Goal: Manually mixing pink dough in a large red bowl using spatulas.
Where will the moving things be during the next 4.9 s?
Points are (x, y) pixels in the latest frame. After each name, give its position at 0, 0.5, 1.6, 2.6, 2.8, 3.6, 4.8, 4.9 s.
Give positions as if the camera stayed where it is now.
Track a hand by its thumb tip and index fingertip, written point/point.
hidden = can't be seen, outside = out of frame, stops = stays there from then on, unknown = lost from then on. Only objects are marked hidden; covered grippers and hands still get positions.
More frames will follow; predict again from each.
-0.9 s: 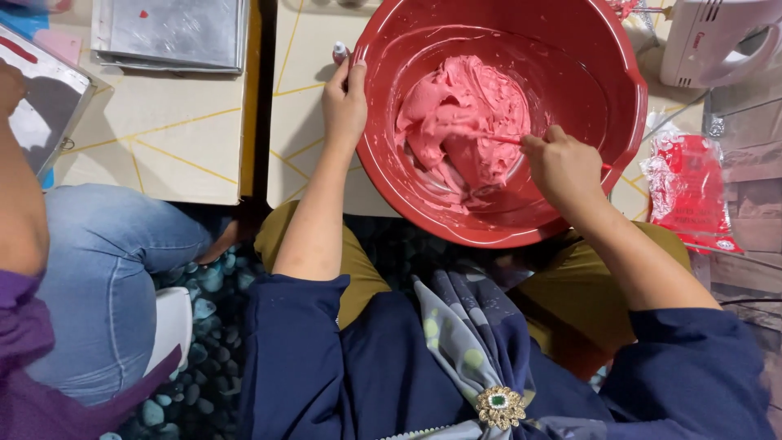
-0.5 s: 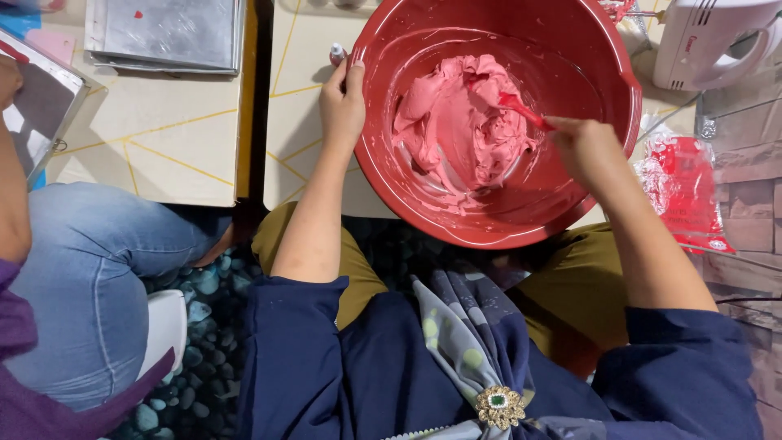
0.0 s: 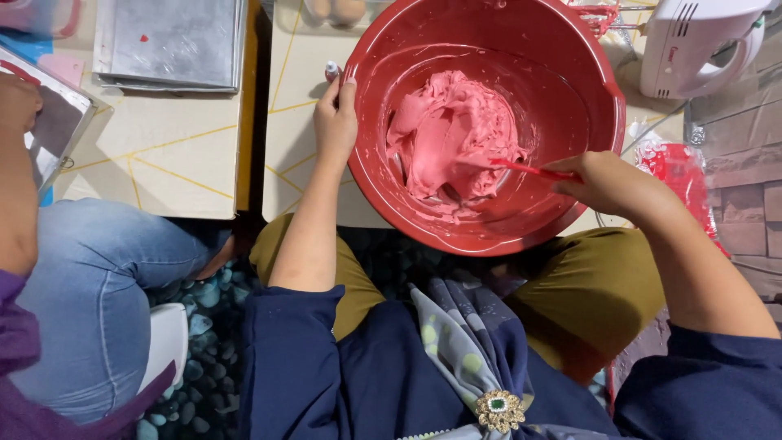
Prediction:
red spatula: (516, 167) (540, 115) (541, 122) (479, 154) (480, 129) (491, 154) (502, 125) (489, 106)
right hand: (557, 186)/(545, 170) (561, 139)/(558, 132) (575, 155)/(569, 156) (507, 168)/(520, 166) (504, 150)/(515, 139) (519, 183)/(503, 165) (554, 154)/(537, 138) (533, 124)/(516, 114)

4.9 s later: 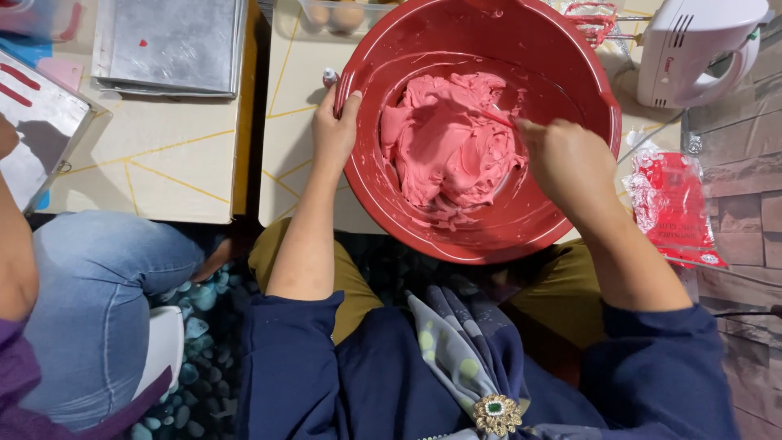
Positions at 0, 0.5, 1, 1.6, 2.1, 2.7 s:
red spatula: (489, 115) (449, 157) (504, 80) (499, 159) (548, 153) (490, 192)
right hand: (533, 134)/(516, 123) (504, 157)/(491, 170) (550, 93)/(542, 84) (546, 168)/(533, 156) (603, 179)/(593, 186) (504, 204)/(500, 196)

